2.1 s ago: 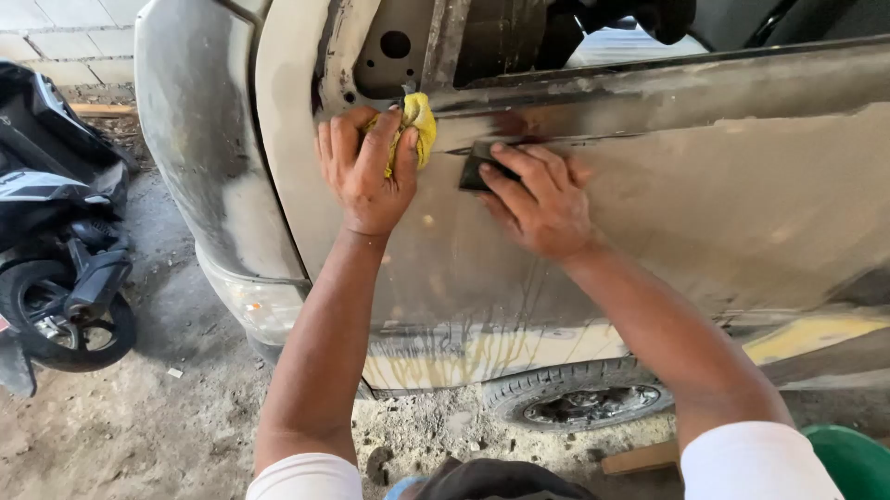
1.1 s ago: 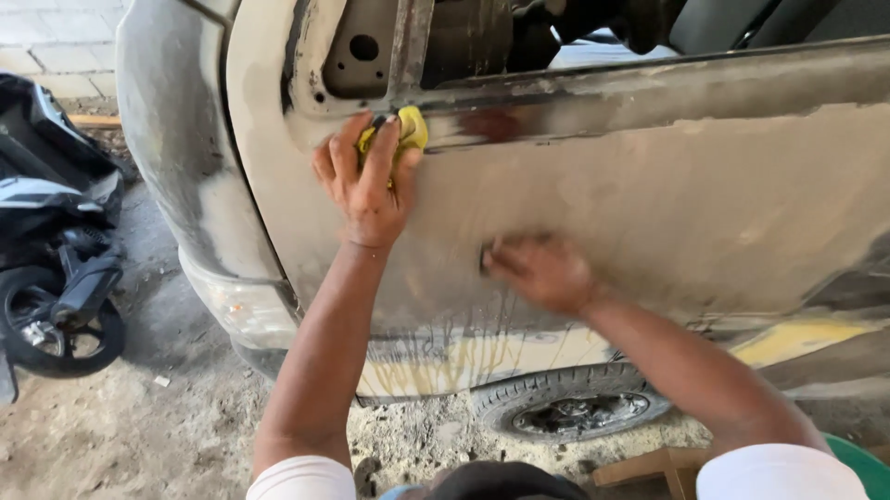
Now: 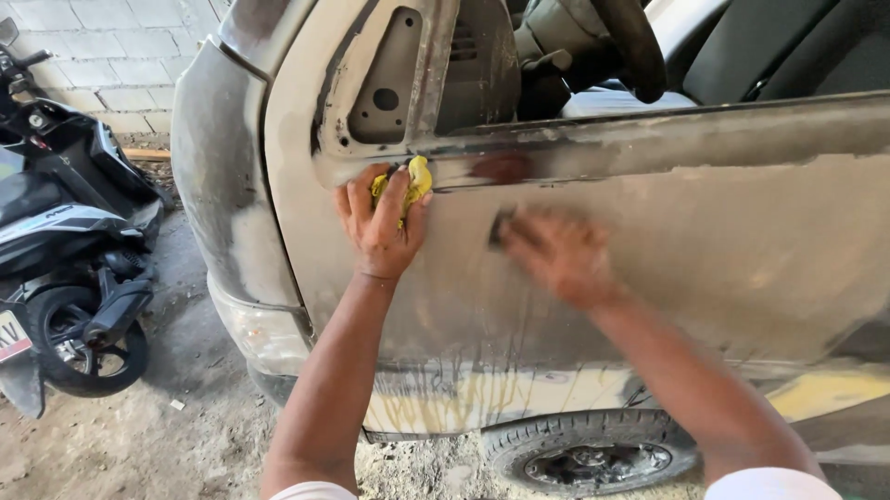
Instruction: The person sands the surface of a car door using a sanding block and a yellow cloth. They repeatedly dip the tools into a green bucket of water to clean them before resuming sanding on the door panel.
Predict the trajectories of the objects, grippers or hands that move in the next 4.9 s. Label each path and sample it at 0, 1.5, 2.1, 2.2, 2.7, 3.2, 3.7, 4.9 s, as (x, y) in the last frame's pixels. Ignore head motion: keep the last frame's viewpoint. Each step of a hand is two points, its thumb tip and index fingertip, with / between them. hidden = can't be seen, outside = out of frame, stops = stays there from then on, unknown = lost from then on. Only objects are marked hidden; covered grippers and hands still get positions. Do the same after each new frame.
yellow cloth: (409, 182) (413, 182) (412, 181) (413, 184) (416, 180) (417, 181) (486, 325) (530, 339)
black sanding block: (509, 229) (513, 320) (501, 297) (522, 206) (495, 214) (499, 182) (553, 251) (595, 309)
left hand: (426, 191)/(405, 172) (429, 191)/(410, 169) (427, 191)/(408, 171) (426, 194)/(409, 173) (430, 193)/(411, 170) (425, 194)/(413, 169) (475, 336)/(489, 328) (535, 349)/(530, 339)
right hand: (508, 247)/(504, 222) (518, 324)/(497, 307) (523, 309)/(495, 298) (513, 251)/(505, 227) (492, 239)/(496, 212) (490, 221)/(495, 196) (544, 267)/(562, 244) (586, 328)/(602, 302)

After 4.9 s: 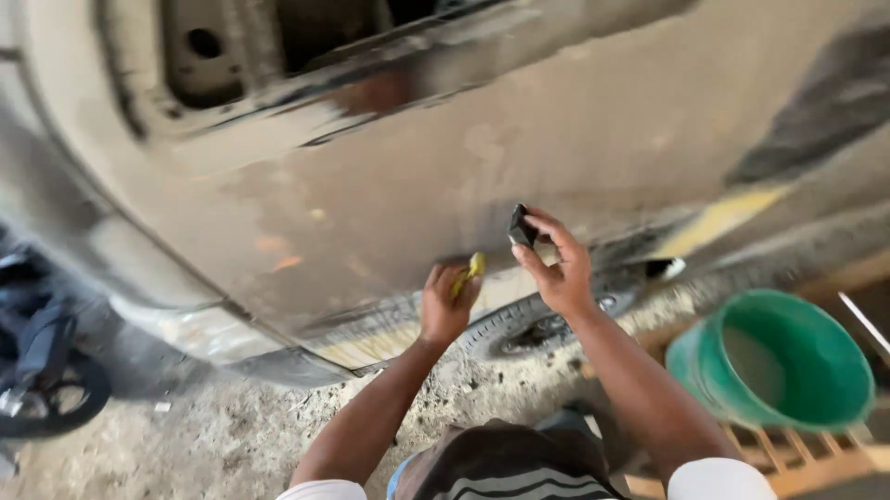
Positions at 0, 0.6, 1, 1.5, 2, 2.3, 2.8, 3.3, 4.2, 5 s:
yellow cloth: (470, 272) (666, 262) (689, 293) (633, 307) (645, 319) (653, 326) hidden hidden (621, 310) hidden
black sanding block: (523, 226) (698, 275) (718, 308) (686, 317) (674, 327) (667, 333) (655, 343) (648, 347) (620, 355) (649, 337)
left hand: (477, 281)/(470, 272) (671, 258)/(672, 255) (699, 290)/(691, 290) (634, 302)/(627, 296) (617, 352)/(607, 354) (661, 327)/(651, 315) (639, 338)/(631, 326) (623, 332)/(612, 332) (633, 317)/(618, 304) (634, 333)/(613, 332)
right hand: (519, 248)/(529, 218) (715, 288)/(716, 268) (736, 314)/(727, 301) (694, 315)/(683, 308) (650, 355)/(638, 355) (665, 343)/(659, 339) (667, 330)/(654, 320) (659, 339)/(649, 338) (637, 356)/(630, 352) (657, 330)/(645, 331)

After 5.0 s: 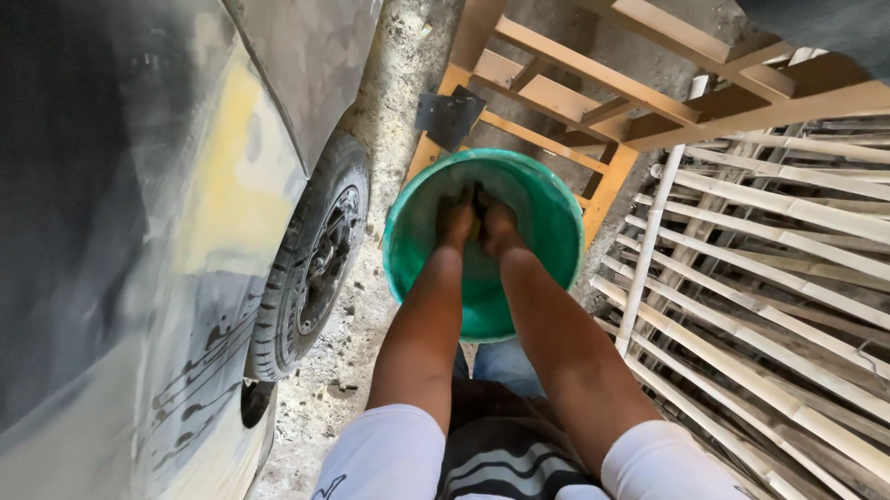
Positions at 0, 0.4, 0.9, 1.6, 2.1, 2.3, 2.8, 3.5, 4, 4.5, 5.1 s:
yellow cloth: hidden hidden hidden (466, 220) (439, 223) (471, 236) (407, 323) outside outside outside outside
black sanding block: (480, 199) hidden hidden (485, 241) (469, 224) (496, 254) (434, 317) outside outside outside outside
left hand: (470, 187)/(456, 194) (463, 185)/(456, 184) (457, 198)/(452, 210) (481, 219)/(461, 218) (442, 210)/(429, 188) (478, 218)/(461, 208) (415, 320)/(391, 296) outside outside outside outside
right hand: (481, 189)/(474, 189) (505, 183)/(488, 175) (484, 190)/(472, 193) (485, 225)/(471, 222) (479, 212)/(466, 210) (499, 231)/(492, 224) (428, 321)/(423, 301) outside outside outside outside

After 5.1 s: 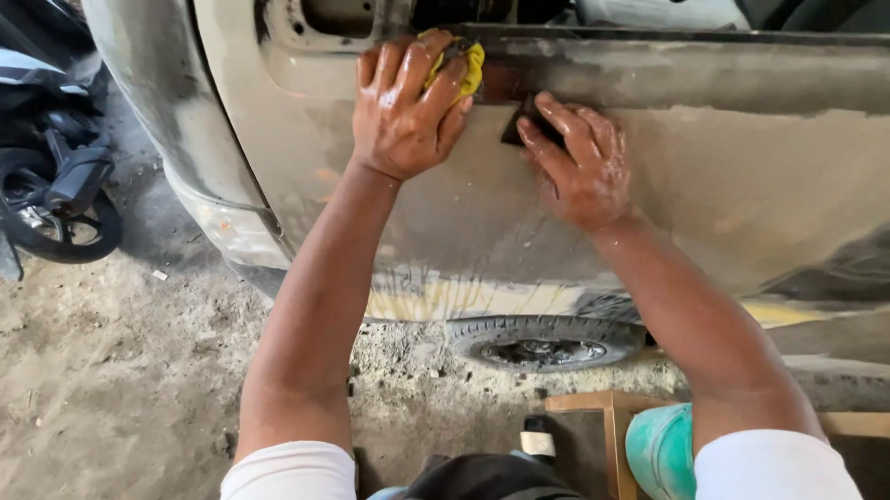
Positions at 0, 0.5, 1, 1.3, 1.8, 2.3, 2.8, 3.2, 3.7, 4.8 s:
yellow cloth: (463, 65) (444, 64) (449, 63) (444, 62) (449, 75) (467, 108) stops
black sanding block: (530, 124) (519, 117) (516, 121) (494, 177) (525, 143) (517, 136) (520, 146) (491, 214) (482, 222) (540, 126)
left hand: (463, 96)/(462, 54) (455, 87)/(444, 53) (460, 89)/(451, 47) (459, 91)/(448, 50) (464, 98)/(454, 59) (468, 140)/(479, 112) stops
right hand: (525, 164)/(512, 140) (516, 180)/(500, 152) (509, 175)/(499, 147) (508, 206)/(485, 182) (513, 189)/(513, 158) (507, 178)/(499, 151) (508, 188)/(503, 162) (495, 228)/(481, 208) (492, 242)/(471, 223) (536, 174)/(531, 148)

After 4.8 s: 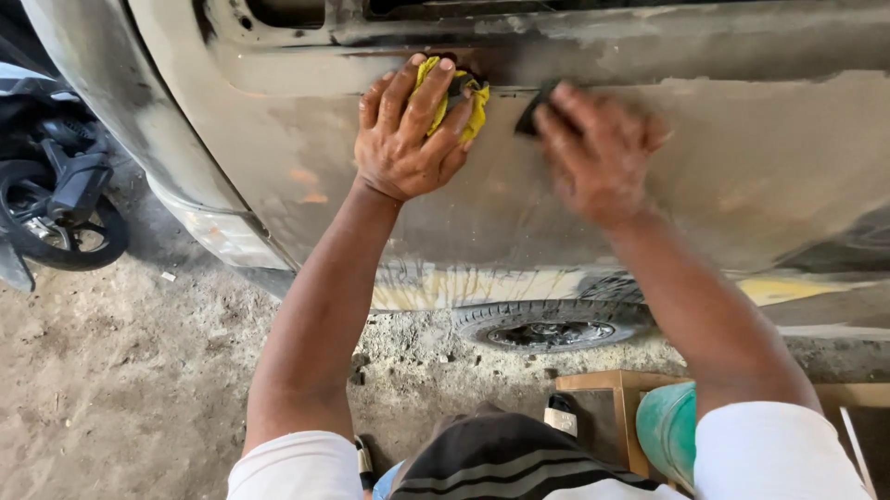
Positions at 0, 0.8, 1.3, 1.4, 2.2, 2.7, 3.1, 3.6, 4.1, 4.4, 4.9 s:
yellow cloth: (459, 99) (457, 95) (457, 92) (461, 96) (461, 106) (458, 108) (455, 109) (422, 137) (532, 103) (528, 239) (518, 80)
black sanding block: (541, 111) (497, 250) (478, 252) (481, 245) (515, 141) (505, 163) (486, 161) (475, 136) (593, 87) (618, 78) (612, 72)
left hand: (463, 134)/(468, 102) (462, 130)/(468, 96) (459, 128)/(469, 93) (461, 130)/(469, 94) (465, 137)/(469, 108) (459, 139)/(467, 107) (457, 136)/(463, 107) (429, 169)/(430, 142) (507, 121)/(521, 85) (511, 236)/(530, 237) (489, 114)/(517, 94)
right hand: (538, 164)/(531, 136) (497, 261)/(479, 245) (477, 263)/(460, 253) (485, 262)/(464, 250) (521, 181)/(510, 159) (514, 194)/(495, 175) (499, 194)/(480, 175) (496, 174)/(475, 158) (561, 132)/(583, 100) (585, 106)/(612, 72) (584, 108)/(608, 66)

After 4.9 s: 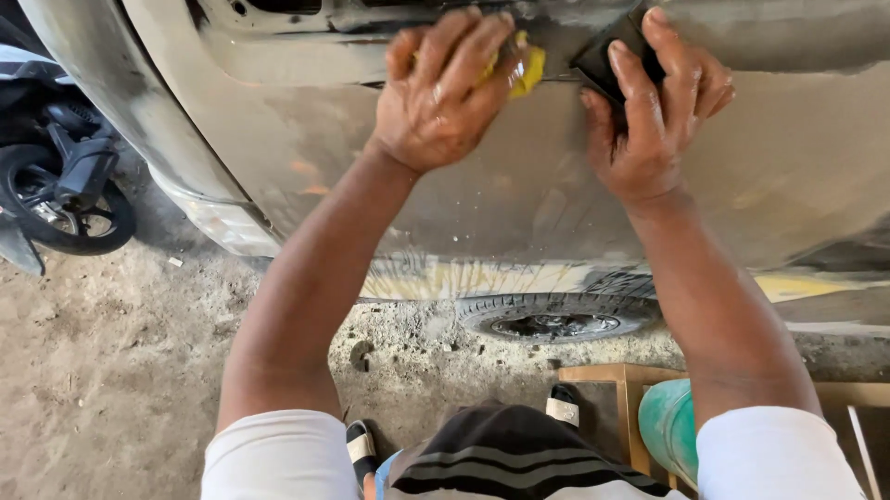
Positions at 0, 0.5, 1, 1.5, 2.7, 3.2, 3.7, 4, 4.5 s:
yellow cloth: (520, 67) (450, 255) (409, 277) (391, 256) (388, 258) (381, 255) (384, 260) (366, 244) (352, 246)
black sanding block: (617, 58) (475, 107) (376, 134) (398, 208) (391, 214) (389, 216) (377, 219) (356, 212) (327, 195)
left hand: (491, 102)/(519, 81) (433, 285)/(465, 274) (400, 287)/(413, 275) (397, 245)/(394, 229) (379, 234)/(393, 222) (372, 233)/(377, 229) (361, 226)/(380, 208) (355, 219)/(366, 205) (315, 200)/(321, 185)
right hand: (588, 97)/(613, 53) (470, 137)/(472, 108) (391, 166)/(369, 152) (403, 220)/(392, 194) (393, 216)/(391, 175) (388, 226)/(390, 201) (373, 234)/(368, 226) (354, 264)/(358, 220) (367, 259)/(376, 214)

